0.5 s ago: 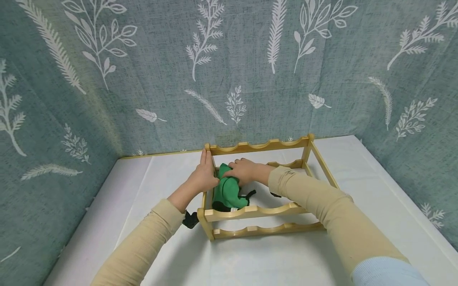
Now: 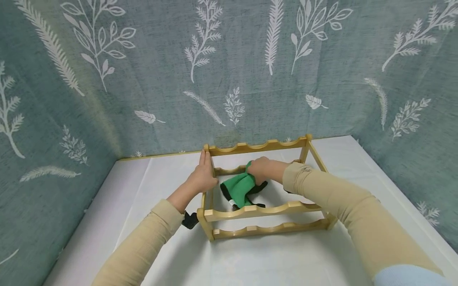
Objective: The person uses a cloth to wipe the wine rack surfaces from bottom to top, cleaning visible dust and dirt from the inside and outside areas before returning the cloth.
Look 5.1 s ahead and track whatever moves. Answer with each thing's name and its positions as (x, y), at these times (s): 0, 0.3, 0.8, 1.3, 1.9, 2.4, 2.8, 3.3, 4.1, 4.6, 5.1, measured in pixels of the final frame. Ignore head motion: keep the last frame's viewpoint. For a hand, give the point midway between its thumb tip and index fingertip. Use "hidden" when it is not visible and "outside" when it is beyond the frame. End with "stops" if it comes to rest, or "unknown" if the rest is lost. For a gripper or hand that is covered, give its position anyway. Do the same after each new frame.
green cloth with black trim: (241, 188) (264, 178) (268, 176) (239, 178) (248, 179) (288, 180) (298, 171) (269, 169) (219, 165) (244, 163) (294, 154)
right hand: (249, 179) (273, 178) (262, 169) (237, 171) (245, 174) (286, 167) (290, 150) unknown

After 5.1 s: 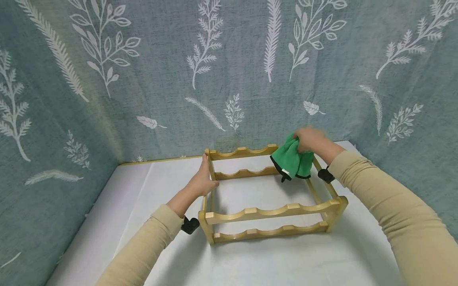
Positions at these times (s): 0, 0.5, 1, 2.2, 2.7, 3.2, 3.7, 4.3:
green cloth with black trim: (293, 157) (301, 134) (339, 136) (331, 171) (325, 176) (309, 189) (289, 201) (318, 182)
wooden wine rack: (266, 192) (266, 192) (267, 192) (267, 192) (263, 190) (248, 188) (236, 188) (233, 188)
left hand: (208, 167) (207, 165) (210, 169) (282, 204) (275, 205) (249, 204) (221, 203) (266, 223)
right hand: (290, 143) (303, 119) (343, 122) (317, 160) (309, 168) (292, 180) (273, 190) (309, 162)

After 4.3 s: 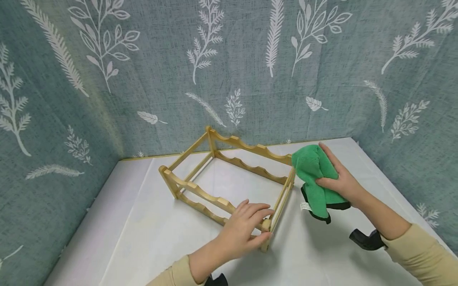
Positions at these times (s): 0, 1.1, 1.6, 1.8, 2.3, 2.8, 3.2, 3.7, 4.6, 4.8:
green cloth with black trim: (318, 180) hidden (346, 184) (347, 185) (311, 227) (228, 243) (233, 242) (270, 237) (309, 243) (291, 242)
wooden wine rack: (233, 185) (255, 184) (256, 176) (253, 173) stops
left hand: (265, 220) (236, 230) (220, 210) (213, 206) (215, 195) (219, 178) unknown

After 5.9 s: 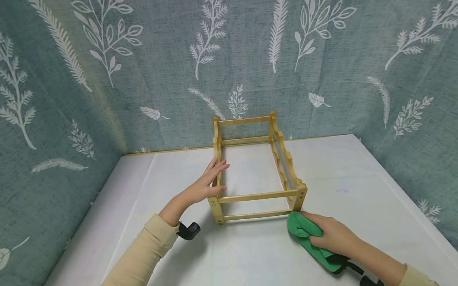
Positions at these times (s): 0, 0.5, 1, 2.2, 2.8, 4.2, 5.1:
green cloth with black trim: (313, 241) (282, 247) (242, 238) (308, 241) (315, 220) (310, 233) (310, 238)
right hand: (295, 223) (267, 230) (234, 222) (299, 230) (307, 208) (298, 231) (294, 230)

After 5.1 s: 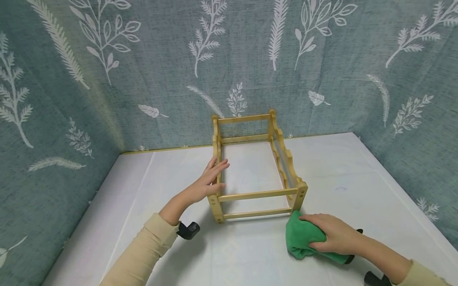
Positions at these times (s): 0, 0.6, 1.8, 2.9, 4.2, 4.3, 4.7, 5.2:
green cloth with black trim: (310, 237) (230, 204) (238, 212) (313, 209) (343, 173) (346, 166) (339, 140) (298, 119)
wooden wine rack: (253, 166) (253, 166) (253, 166) (253, 167) (253, 166) (253, 166) (253, 167) (257, 176)
right hand: (294, 228) (220, 206) (231, 213) (303, 212) (330, 162) (335, 153) (329, 125) (285, 106)

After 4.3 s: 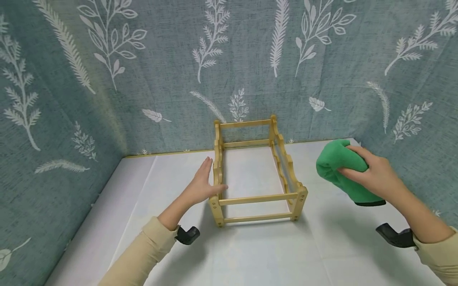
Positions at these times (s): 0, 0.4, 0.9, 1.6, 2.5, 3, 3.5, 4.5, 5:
green cloth with black trim: (346, 171) (339, 144) (298, 124) (245, 146) (255, 152) (246, 161) (245, 153) (242, 135) (267, 134)
wooden wine rack: (255, 170) (254, 171) (258, 180) stops
left hand: (214, 169) (215, 173) (215, 184) (219, 158) stops
right hand: (335, 157) (329, 130) (286, 111) (239, 137) (248, 147) (242, 154) unknown

